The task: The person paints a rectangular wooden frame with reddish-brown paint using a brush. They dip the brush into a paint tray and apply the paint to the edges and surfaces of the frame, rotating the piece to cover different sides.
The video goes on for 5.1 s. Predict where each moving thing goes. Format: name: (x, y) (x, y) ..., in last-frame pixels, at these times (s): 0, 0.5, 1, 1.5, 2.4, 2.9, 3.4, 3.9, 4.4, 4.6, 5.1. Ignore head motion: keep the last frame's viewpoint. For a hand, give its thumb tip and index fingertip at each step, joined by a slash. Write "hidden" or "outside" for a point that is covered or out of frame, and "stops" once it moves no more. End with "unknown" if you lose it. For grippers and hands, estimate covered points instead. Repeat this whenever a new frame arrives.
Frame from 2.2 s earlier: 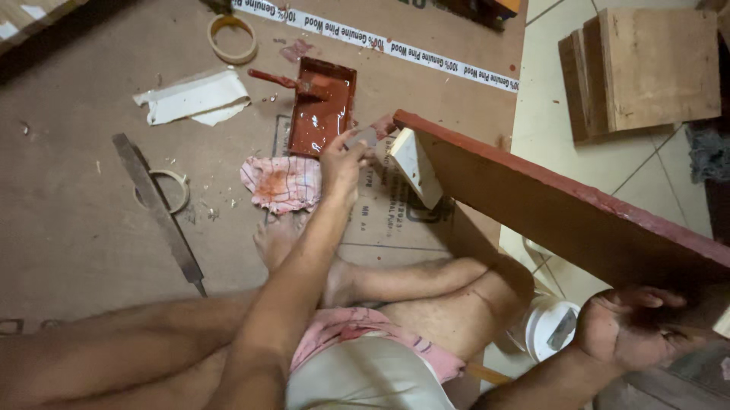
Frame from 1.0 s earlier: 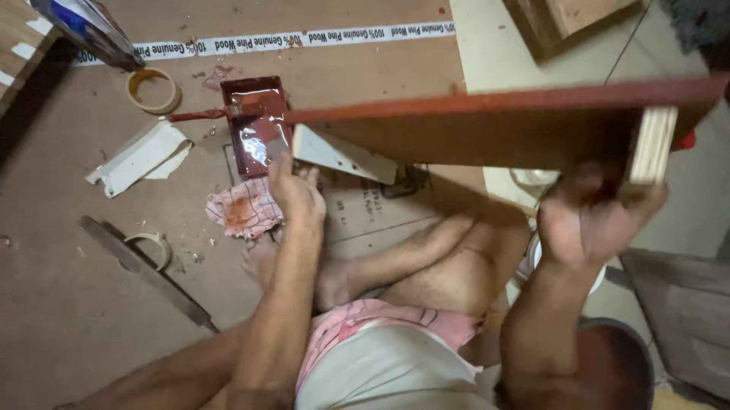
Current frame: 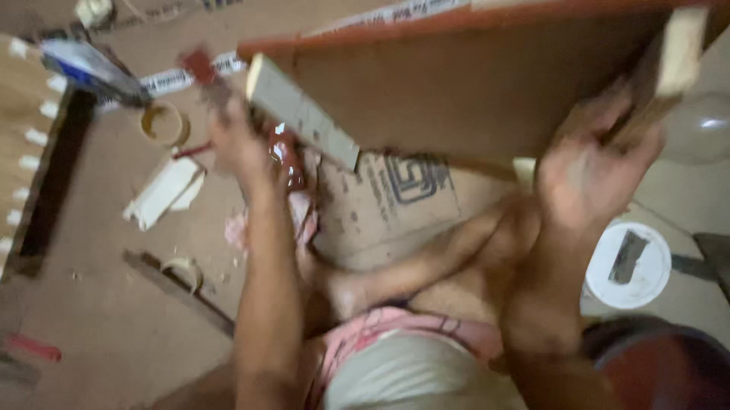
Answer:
wooden panel with two side rails: (456, 85) (454, 185) (436, 182) (423, 179) (477, 78) (450, 48) (450, 78) (450, 83) (439, 95) stops
small metal putty scraper: (205, 75) (197, 168) (183, 202) (189, 195) (219, 189) stops
left hand: (229, 103)/(226, 99) (214, 176)/(226, 162) (191, 212)/(200, 214) (189, 206)/(180, 208) (334, 150)/(314, 134) (343, 68)/(329, 61) (362, 85)/(343, 85) (362, 90)/(343, 94) (364, 97)/(344, 98) (358, 100)/(339, 101) (183, 109)/(157, 105)
right hand: (653, 127)/(622, 108) (589, 209)/(580, 223) (573, 197)/(569, 219) (589, 212)/(582, 222) (681, 100)/(647, 104) (639, 1)/outside (594, 21)/(573, 3) (586, 32)/(562, 18) (578, 41)/(552, 29) (573, 40)/(546, 29) (496, 70)/(478, 84)

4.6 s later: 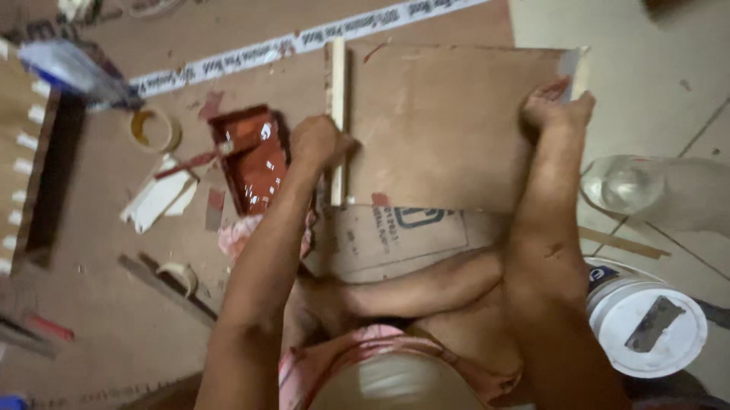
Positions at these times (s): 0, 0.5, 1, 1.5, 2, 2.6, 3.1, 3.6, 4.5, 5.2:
wooden panel with two side rails: (451, 125) (443, 129) (405, 120) stops
red-handled paintbrush: (202, 158) (202, 158) (199, 150) (202, 153) (250, 181) (219, 172) (220, 166) (287, 71) (281, 91) (290, 104)
left hand: (349, 142)/(329, 138) (161, 156)/(134, 152) (178, 155)/(170, 154) (184, 157)/(179, 153) (218, 166)/(220, 161) (194, 171)/(186, 160) (189, 162)/(186, 155) (253, 66)/(255, 71) (250, 85)/(250, 84) (255, 91)/(254, 98)
right hand: (601, 87)/(571, 71) (500, 128)/(479, 138) (381, 182)/(384, 170) (374, 173)/(375, 149) (370, 170)/(370, 144) (380, 169)/(381, 145) (363, 166)/(366, 140) (384, 172)/(389, 150) (383, 176)/(384, 151) (385, 176)/(391, 154)

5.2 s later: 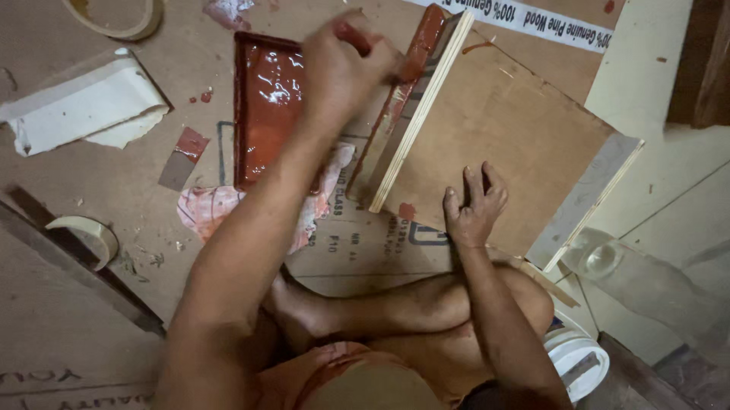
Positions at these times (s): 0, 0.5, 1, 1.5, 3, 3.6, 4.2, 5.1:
red-handled paintbrush: (379, 51) (418, 35) (405, 64) (392, 85) (350, 207) (344, 214) (321, 189) (282, 148)
left hand: (390, 38)/(378, 43) (432, 30)/(434, 22) (416, 61)/(420, 55) (404, 91)/(398, 87) (349, 211)/(355, 205) (354, 216)/(358, 208) unknown

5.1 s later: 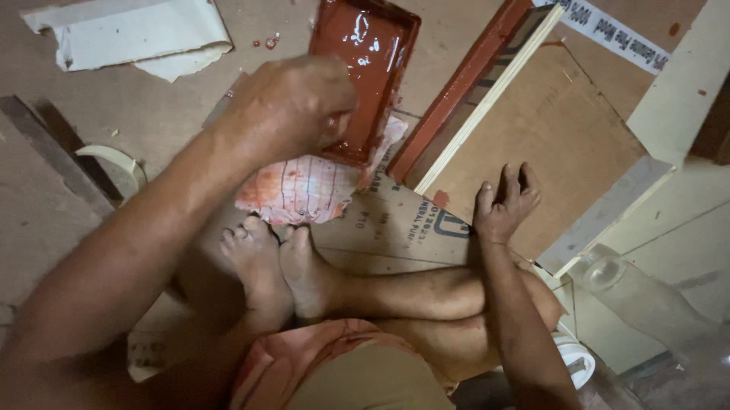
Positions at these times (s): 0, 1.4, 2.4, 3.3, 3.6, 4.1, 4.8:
red-handled paintbrush: (340, 108) (447, 48) (482, 10) (480, 50) (415, 110) (404, 118) (411, 122)
left hand: (340, 96)/(338, 107) (457, 42)/(462, 33) (491, 13)/(491, 0) (490, 46)/(482, 40) (432, 107)/(426, 121) (429, 124)/(416, 129) (430, 126)/(411, 132)

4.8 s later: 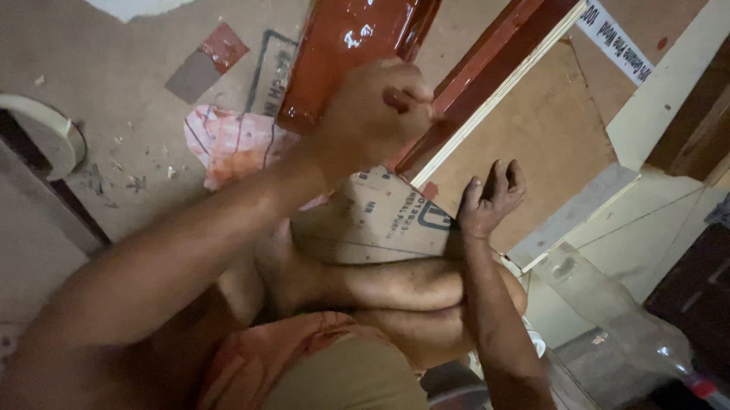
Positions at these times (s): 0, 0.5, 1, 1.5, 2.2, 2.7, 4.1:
red-handled paintbrush: (413, 110) (390, 138) (395, 164) (406, 128) (410, 107) (534, 17) (323, 179)
left hand: (434, 118)/(412, 121) (415, 143)/(401, 143) (417, 160)/(397, 161) (428, 141)/(411, 141) (439, 105)/(430, 114) (556, 6)/(541, 16) (327, 179)/(327, 178)
right hand: (476, 176)/(501, 159) (477, 177)/(501, 161) (483, 177)/(505, 161) (480, 178)/(503, 164) (475, 177)/(500, 162) (476, 181)/(500, 163) (440, 165)/(460, 154)

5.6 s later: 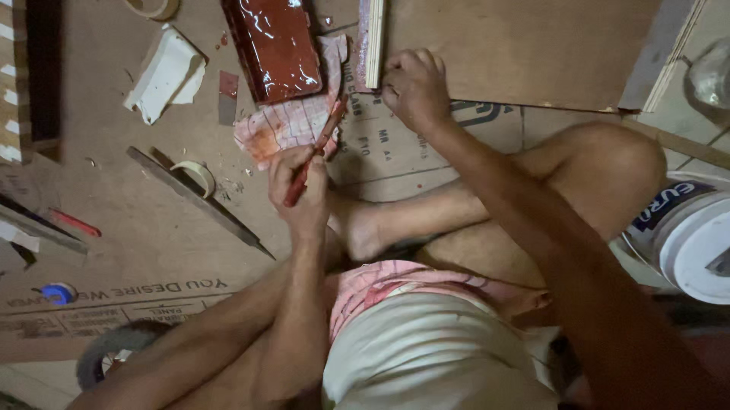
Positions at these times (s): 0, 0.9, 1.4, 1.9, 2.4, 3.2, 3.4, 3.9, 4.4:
red-handled paintbrush: (314, 154) (317, 145) (389, 111) (404, 117) (385, 104) (275, 26) (271, 26) (245, 60) outside
left hand: (315, 160)/(308, 154) (316, 154)/(310, 148) (391, 137)/(394, 117) (403, 137)/(406, 117) (376, 121)/(378, 111) (276, 37)/(270, 21) (273, 35)/(263, 24) (247, 60)/(248, 58) outside
right hand: (386, 87)/(386, 82) (427, 83)/(431, 82) (477, 14)/(482, 12) outside/(483, 8) outside outside outside outside outside

